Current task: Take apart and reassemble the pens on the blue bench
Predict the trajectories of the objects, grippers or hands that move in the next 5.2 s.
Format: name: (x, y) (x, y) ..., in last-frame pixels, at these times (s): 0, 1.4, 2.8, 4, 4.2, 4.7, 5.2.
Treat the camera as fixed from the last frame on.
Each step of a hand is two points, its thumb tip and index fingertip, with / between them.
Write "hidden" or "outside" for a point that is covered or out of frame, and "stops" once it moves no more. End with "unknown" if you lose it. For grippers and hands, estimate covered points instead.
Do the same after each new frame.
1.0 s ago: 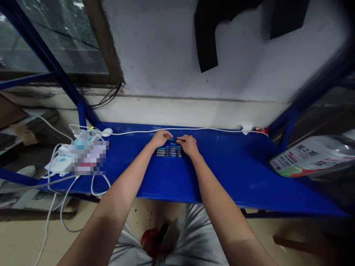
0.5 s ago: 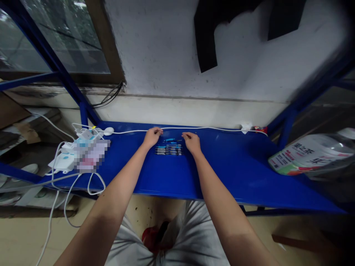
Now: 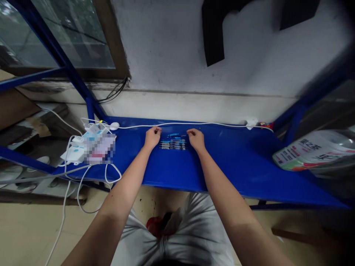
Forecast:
left hand: (159, 131)/(163, 130) (176, 137)/(178, 139) (171, 136)/(173, 138) (173, 133)/(176, 134) (173, 133)/(176, 132) (171, 133)/(174, 133) (167, 133)/(170, 135)
right hand: (190, 133)/(186, 132) (181, 135)/(179, 137) (182, 137)/(180, 138) (178, 135)/(178, 135) (178, 133)/(178, 135) (180, 133)/(178, 134) (182, 138)/(181, 138)

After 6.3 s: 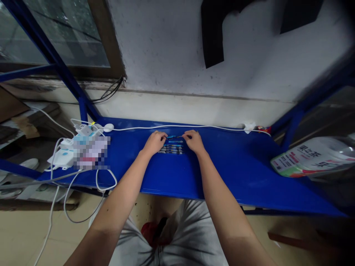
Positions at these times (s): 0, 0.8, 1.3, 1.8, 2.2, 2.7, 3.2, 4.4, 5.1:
thin pen refill: (179, 137) (178, 137) (186, 139) (186, 139) (185, 139) (184, 139) (181, 138) (178, 135) hidden
right hand: (183, 136)/(180, 137) (186, 135)/(183, 136) (195, 139)/(191, 139) (195, 139)/(190, 139) (194, 138)/(190, 139) (192, 138)/(189, 139) (189, 137)/(186, 138) (190, 136)/(186, 136) (178, 138)/(175, 136)

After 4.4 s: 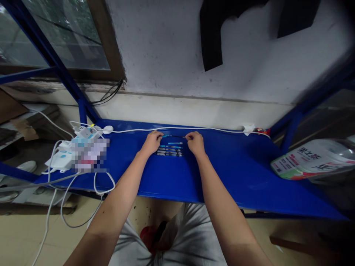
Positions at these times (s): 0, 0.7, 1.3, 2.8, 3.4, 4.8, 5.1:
light blue pen: (175, 143) (174, 143) (172, 141) (165, 133) (165, 132) (171, 132) (172, 133)
left hand: (161, 137)/(165, 136) (163, 138)/(165, 139) (164, 141)/(166, 141) (164, 128)/(163, 128) (164, 128)/(162, 125) (157, 123)/(166, 130) (154, 122)/(168, 130)
right hand: (189, 138)/(185, 138) (177, 140)/(175, 138) (178, 142)/(176, 142) (173, 138)/(171, 142) (173, 138)/(171, 142) (187, 133)/(185, 131) (189, 133)/(188, 131)

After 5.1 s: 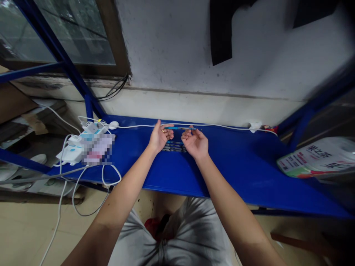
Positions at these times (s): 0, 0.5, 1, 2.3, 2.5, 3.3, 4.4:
blue pen barrel: hidden hidden hidden hidden (160, 129) (168, 128) (168, 128)
blue pen grip section: hidden hidden hidden (179, 142) (179, 141) (179, 134) (181, 133)
left hand: (159, 118)/(173, 126) (159, 119)/(172, 127) (167, 122)/(170, 127) (164, 131)/(166, 130) (161, 128)/(164, 129) (168, 125)/(170, 123) (172, 128)/(168, 124)
right hand: (194, 129)/(193, 127) (194, 130)/(194, 128) (194, 127)/(189, 127) (181, 140)/(181, 143) (180, 141)/(180, 142) (177, 136)/(175, 139) (179, 135)/(177, 137)

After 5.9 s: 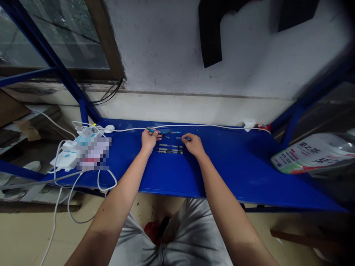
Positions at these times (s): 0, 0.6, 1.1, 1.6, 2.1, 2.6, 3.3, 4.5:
blue pen barrel: (155, 132) (155, 133) (155, 133) (156, 133) (157, 132) (160, 129) (163, 131) (167, 135)
blue pen grip section: (184, 138) (182, 139) (181, 138) (182, 139) (179, 141) (176, 140) stops
left hand: (158, 131)/(155, 130) (159, 132)/(155, 132) (159, 131)/(156, 131) (159, 132)/(157, 131) (161, 130)/(158, 131) (165, 127)/(162, 129) (167, 132)/(167, 133) (170, 135)/(171, 134)

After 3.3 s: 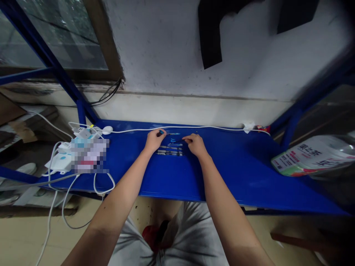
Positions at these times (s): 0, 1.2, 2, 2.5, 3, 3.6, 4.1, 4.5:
blue pen barrel: (163, 132) (166, 136) (168, 139) stops
left hand: (166, 133)/(167, 134) (169, 137)/(170, 136) (158, 132)/(162, 131) (158, 136)/(161, 135) (167, 139)/(170, 140) (170, 141)/(171, 142) (168, 141)/(169, 142) (167, 140)/(170, 141)
right hand: (187, 140)/(181, 139) (185, 139)/(180, 139) (189, 136)/(184, 135) (185, 136)/(182, 137) (181, 139)/(178, 140) (178, 139)/(175, 140) stops

